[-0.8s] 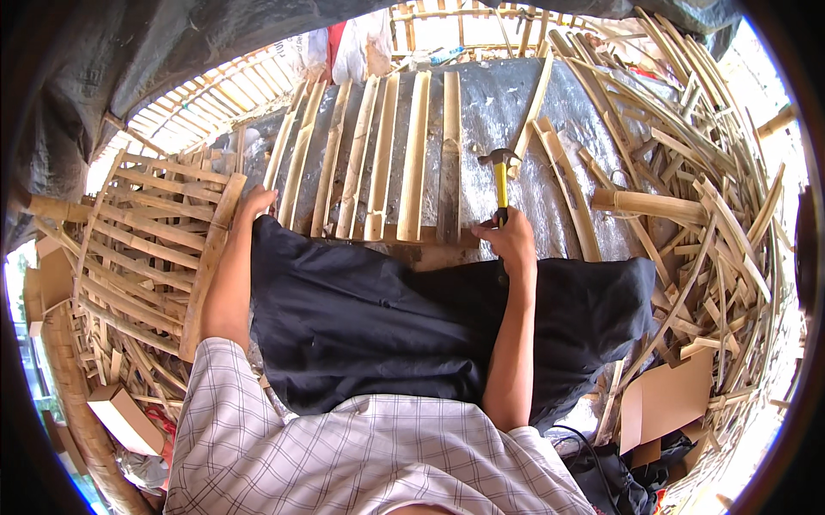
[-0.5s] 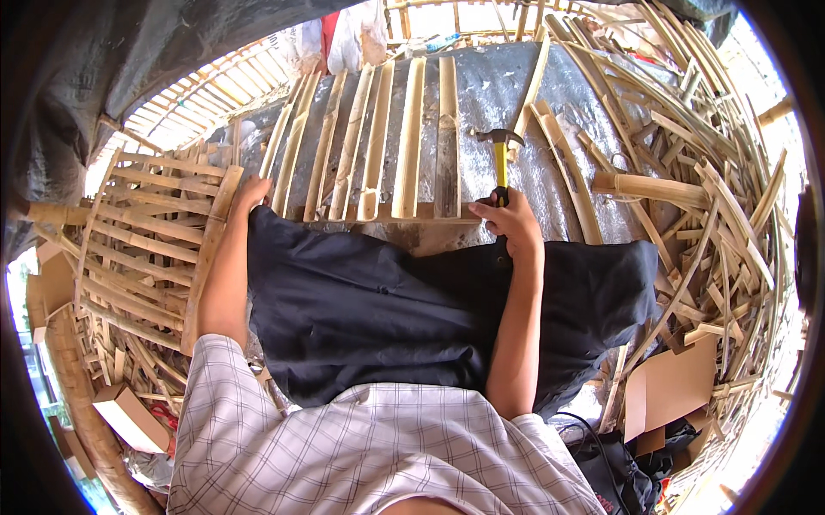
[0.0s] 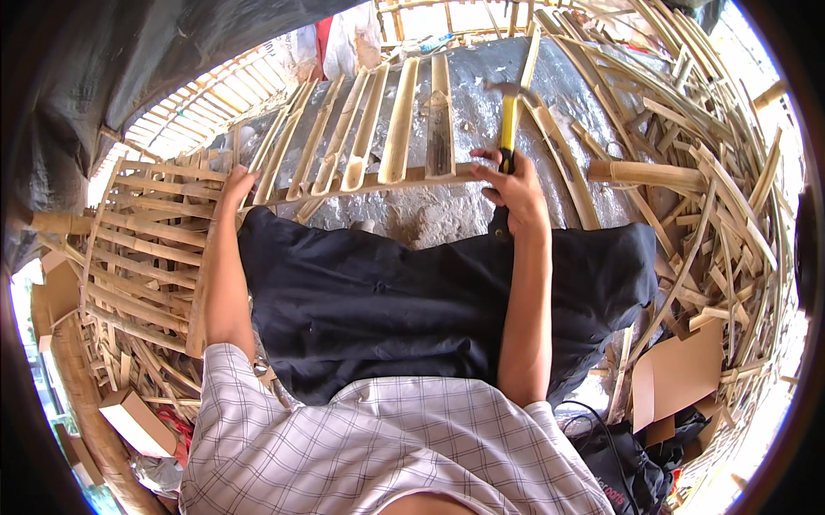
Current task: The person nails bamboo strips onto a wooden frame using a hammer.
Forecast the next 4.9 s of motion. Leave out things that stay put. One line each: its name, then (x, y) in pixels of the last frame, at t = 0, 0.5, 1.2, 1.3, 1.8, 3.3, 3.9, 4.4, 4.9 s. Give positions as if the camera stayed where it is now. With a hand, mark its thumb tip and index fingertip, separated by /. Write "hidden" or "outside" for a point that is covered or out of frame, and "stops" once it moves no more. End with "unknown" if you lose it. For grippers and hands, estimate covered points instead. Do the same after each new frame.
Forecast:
hammer with yellow and black handle: (508, 142) (561, 53) (555, 49) (549, 52) (549, 99) (457, 172) (454, 171) (446, 170) (434, 172)
wooden frame with bamboo slats: (361, 139) (349, 81) (387, 95) (374, 83) (385, 91) (400, 91) (404, 88) (403, 89) (393, 82)
left hand: (257, 170)/(250, 172) (222, 128)/(217, 131) (412, 144)/(413, 60) (437, 135)/(446, 60) (418, 115)/(454, 71) (409, 106)/(437, 61) (404, 106)/(428, 63) (403, 105)/(427, 65) (396, 98)/(420, 57)
right hand: (474, 165)/(494, 165) (506, 68)/(527, 76) (500, 67)/(535, 74) (498, 71)/(532, 77) (522, 99)/(527, 116) (440, 182)/(448, 195) (434, 180)/(440, 189) (430, 183)/(439, 193) (420, 184)/(430, 195)

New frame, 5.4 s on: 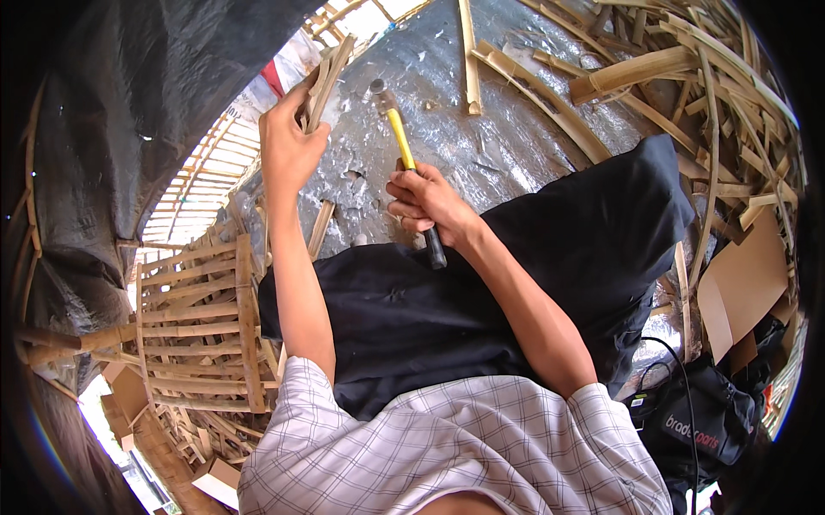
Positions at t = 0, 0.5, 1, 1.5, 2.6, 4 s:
hammer with yellow and black handle: (407, 160) (426, 153) (518, 120) (528, 116) (517, 124) (504, 130)
wooden frame with bamboo slats: (309, 106) (320, 110) (351, 158) (351, 169) (375, 163) (362, 159)
left hand: (322, 119)/(320, 73) (328, 124)/(328, 79) (408, 168)/(437, 126) (429, 181)/(448, 139) (316, 194)/(307, 192) (294, 206)/(286, 217)
right hand: (393, 178)/(403, 182) (406, 167)/(418, 174) (495, 122)/(499, 131) (509, 118)/(509, 125) (501, 135)/(510, 135) (485, 143)/(490, 140)

